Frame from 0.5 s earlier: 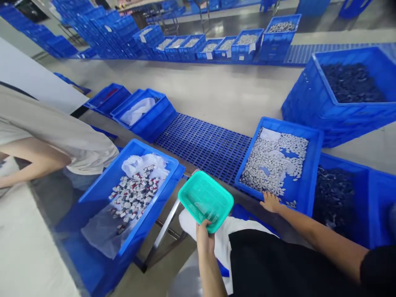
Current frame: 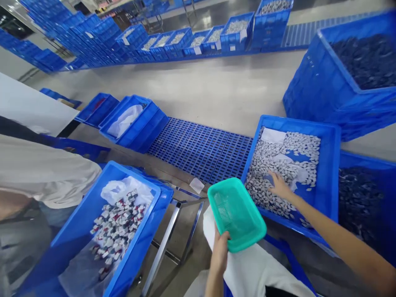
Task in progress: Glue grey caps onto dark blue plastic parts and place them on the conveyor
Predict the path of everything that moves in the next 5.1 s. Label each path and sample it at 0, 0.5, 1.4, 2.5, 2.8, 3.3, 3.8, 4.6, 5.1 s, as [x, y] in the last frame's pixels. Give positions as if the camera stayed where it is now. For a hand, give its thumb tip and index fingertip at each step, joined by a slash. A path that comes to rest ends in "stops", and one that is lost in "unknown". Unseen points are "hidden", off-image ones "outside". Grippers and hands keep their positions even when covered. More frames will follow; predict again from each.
green plastic basket: [236, 214] [249, 191] [262, 178] [266, 182] [266, 184] [265, 179] [265, 189] [263, 181] [267, 185]
white paper slip: [273, 136] [273, 136] [273, 136] [273, 136] [273, 136] [273, 136] [273, 136] [276, 173] [280, 149]
clear plastic bag: [291, 169] [291, 169] [301, 161] [298, 167] [296, 164] stops
left hand: [227, 236]/[221, 217] [244, 202]/[231, 190] [262, 184]/[251, 180] [274, 188]/[268, 192] [270, 192]/[264, 193] [269, 186]/[265, 187] [268, 197]/[264, 199] [268, 188]/[265, 190] [267, 191]/[262, 192]
right hand: [261, 177]/[262, 169] [261, 172]/[260, 165] [278, 159]/[282, 151] [261, 169]/[261, 165] [279, 176]/[281, 170] [260, 180]/[262, 175] [257, 145]/[260, 140] [268, 189]/[265, 181] [286, 156]/[291, 151]

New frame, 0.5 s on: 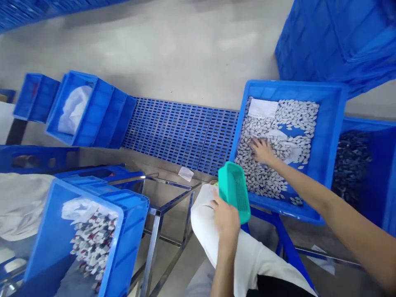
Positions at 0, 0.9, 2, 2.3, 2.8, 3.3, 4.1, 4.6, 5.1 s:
green plastic basket: [235, 191] [250, 168] [255, 168] [255, 170] [254, 166] [254, 175] [252, 168] [256, 172] [253, 172]
white paper slip: [263, 108] [263, 108] [263, 108] [263, 108] [263, 108] [263, 108] [266, 158] [271, 128] [262, 122]
clear plastic bag: [285, 146] [293, 139] [290, 148] [288, 147] [286, 149] stops
left hand: [229, 208]/[214, 192] [250, 176]/[238, 172] [264, 175]/[258, 179] [260, 180]/[253, 181] [259, 174]/[254, 174] [258, 184]/[254, 186] [258, 175]/[255, 176] [256, 179]/[251, 180] [251, 178]/[243, 176]
right hand: [250, 159]/[249, 150] [268, 140]/[273, 130] [249, 154]/[249, 149] [269, 161]/[271, 154] [249, 168]/[251, 162] [243, 125]/[246, 118] [258, 178]/[254, 170] [278, 138]/[283, 131] [260, 164]/[265, 160]

